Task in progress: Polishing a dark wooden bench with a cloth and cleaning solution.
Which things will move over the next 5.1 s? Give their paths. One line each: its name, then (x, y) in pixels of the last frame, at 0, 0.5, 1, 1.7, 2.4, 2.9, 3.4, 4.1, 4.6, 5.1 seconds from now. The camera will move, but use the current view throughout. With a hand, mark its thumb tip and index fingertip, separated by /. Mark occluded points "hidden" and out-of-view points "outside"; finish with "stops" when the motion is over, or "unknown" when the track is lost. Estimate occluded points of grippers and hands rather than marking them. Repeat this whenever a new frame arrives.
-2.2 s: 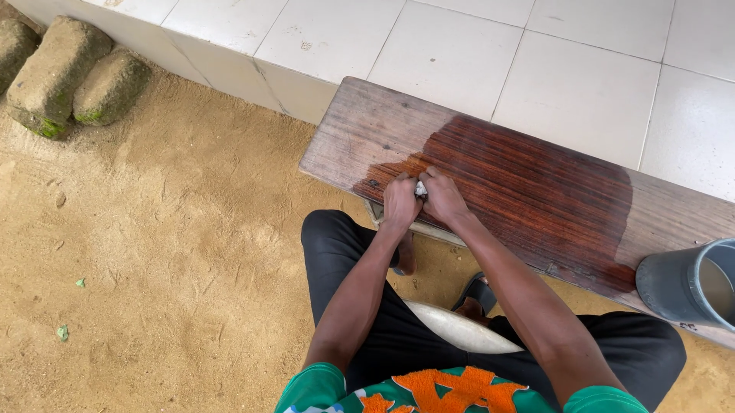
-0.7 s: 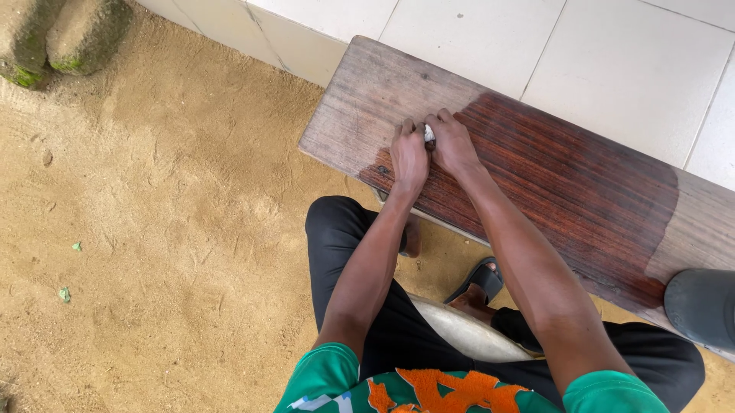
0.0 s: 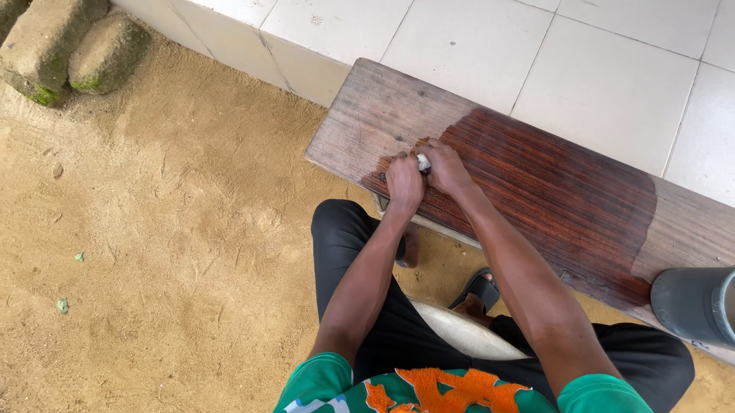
crumpled white cloth: (423, 163) (423, 173) (422, 162) (417, 142) (417, 158) (413, 176) (410, 167) (405, 143) stops
left hand: (414, 165)/(413, 159) (414, 172)/(414, 172) (412, 166)/(412, 162) (407, 143)/(407, 142) (405, 159)/(405, 158) (405, 181)/(403, 173) (401, 174)/(398, 168) (397, 152)/(397, 144) stops
right hand: (427, 171)/(418, 154) (429, 181)/(419, 165) (430, 171)/(419, 155) (420, 149)/(412, 139) (421, 166)/(413, 153) (417, 182)/(408, 168) (409, 173)/(404, 160) (406, 153)/(402, 138) (407, 148)/(402, 136) (412, 150)/(403, 137)

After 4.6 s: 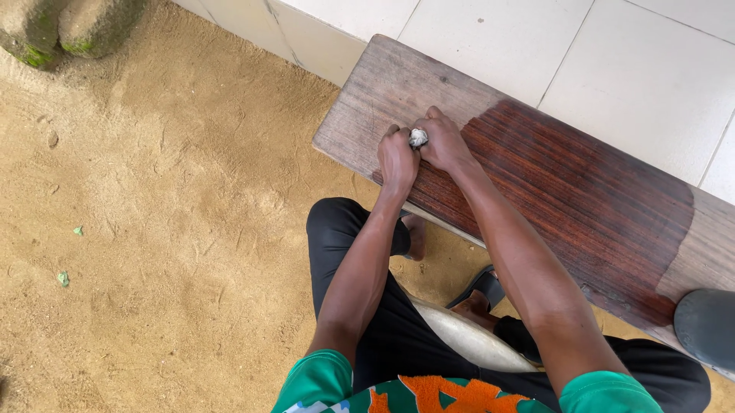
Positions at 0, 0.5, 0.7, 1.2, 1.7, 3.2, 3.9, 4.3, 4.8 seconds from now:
crumpled white cloth: (418, 138) (420, 138) (422, 138) (438, 135) (449, 143) (511, 265) (655, 295) outside outside
left hand: (410, 148)/(410, 138) (410, 152)/(412, 138) (413, 153)/(414, 140) (423, 144)/(429, 132) (437, 147)/(441, 140) (503, 268)/(486, 269) (654, 269)/(638, 288) outside outside
right hand: (420, 147)/(415, 134) (426, 150)/(416, 135) (428, 150)/(419, 135) (442, 147)/(436, 129) (454, 153)/(443, 134) (508, 267)/(502, 268) (674, 282)/(639, 283) outside outside

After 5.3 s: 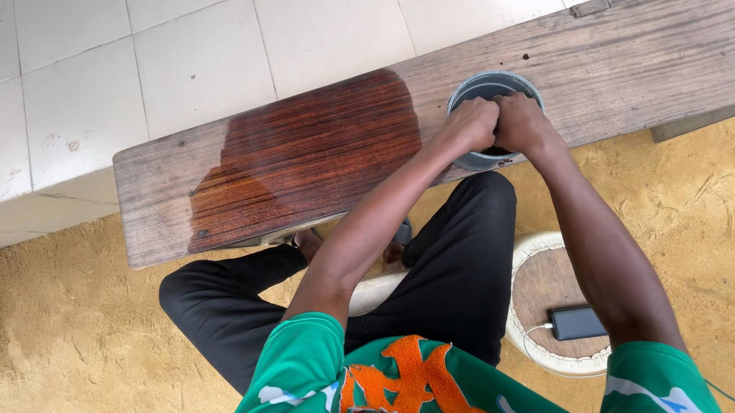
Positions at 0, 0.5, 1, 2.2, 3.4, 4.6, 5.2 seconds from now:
left hand: (482, 135)/(483, 130) (474, 139)/(477, 139) (478, 124)/(482, 122) (482, 156)/(485, 146) (487, 152)/(490, 148) (489, 152)/(492, 145) (489, 148)/(491, 141)
right hand: (492, 133)/(494, 112) (494, 138)/(491, 125) (499, 131)/(497, 123) (494, 164)/(504, 155) (499, 167)/(510, 159) (499, 162)/(508, 151) (500, 154)/(500, 149)

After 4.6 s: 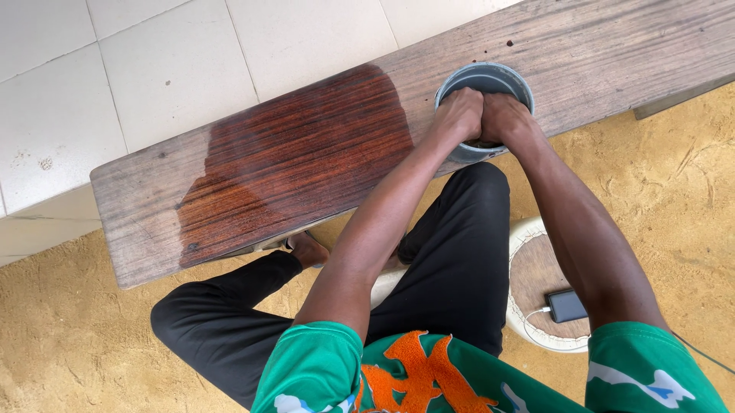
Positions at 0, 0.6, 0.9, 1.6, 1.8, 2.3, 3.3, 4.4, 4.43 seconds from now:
left hand: (468, 122)/(471, 114) (467, 117)/(469, 110) (466, 120)/(472, 114) (461, 116)/(468, 107) (463, 120)/(466, 111) (463, 112)/(464, 115) (462, 114)/(466, 112) (460, 108)/(462, 105) (460, 106)/(462, 104)
right hand: (479, 131)/(487, 120) (479, 123)/(479, 118) (478, 127)/(479, 119) (471, 130)/(473, 119) (470, 133)/(473, 116) (472, 129)/(478, 120) (474, 128)/(477, 117) (475, 116)/(477, 107) (476, 117)/(477, 108)

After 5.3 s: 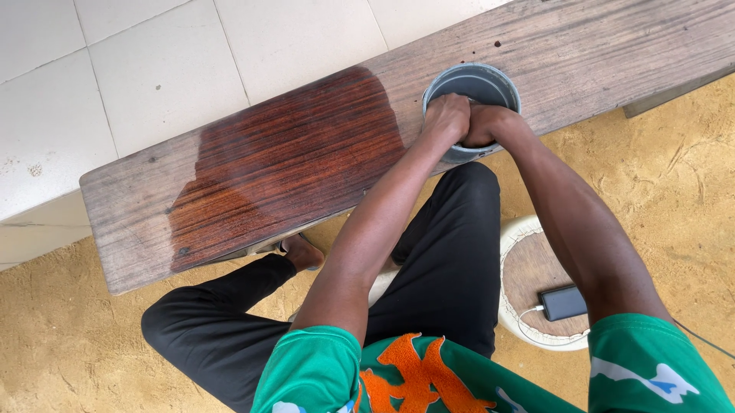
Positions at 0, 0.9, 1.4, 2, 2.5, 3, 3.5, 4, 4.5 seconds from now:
crumpled white cloth: hidden (455, 138) (457, 127) (468, 110) (467, 111) (459, 115) (457, 100) hidden hidden
left hand: (456, 117)/(458, 116) (451, 109)/(447, 104) (450, 98)/(464, 96) (461, 99)/(470, 96) (462, 100)/(469, 102) (448, 78)/(468, 89) (454, 73)/(466, 82) (472, 70)/(479, 84) (466, 64)/(471, 80)
right hand: (466, 142)/(468, 136) (470, 136)/(468, 128) (473, 118)/(451, 103) (472, 106)/(465, 104) (460, 103)/(463, 104) (447, 100)/(442, 111) (451, 112)/(456, 99) (450, 113)/(463, 103) (454, 107)/(458, 102)

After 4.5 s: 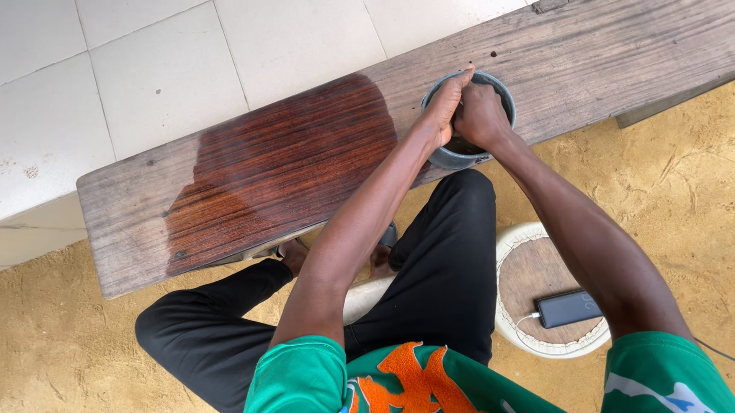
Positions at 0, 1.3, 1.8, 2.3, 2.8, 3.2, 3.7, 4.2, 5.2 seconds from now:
left hand: (470, 64)/(473, 82) (489, 90)/(484, 108) (489, 91)/(483, 112) (488, 92)/(485, 115) (487, 93)/(479, 111) (487, 91)/(483, 115) (492, 92)/(470, 109) (505, 95)/(458, 84) (507, 102)/(467, 90)
right hand: (457, 105)/(461, 101) (449, 116)/(462, 92) (449, 122)/(460, 94) (447, 123)/(461, 97) (447, 119)/(460, 101) (450, 116)/(461, 107) (449, 105)/(465, 110) (457, 92)/(471, 98) (480, 58)/(484, 83)

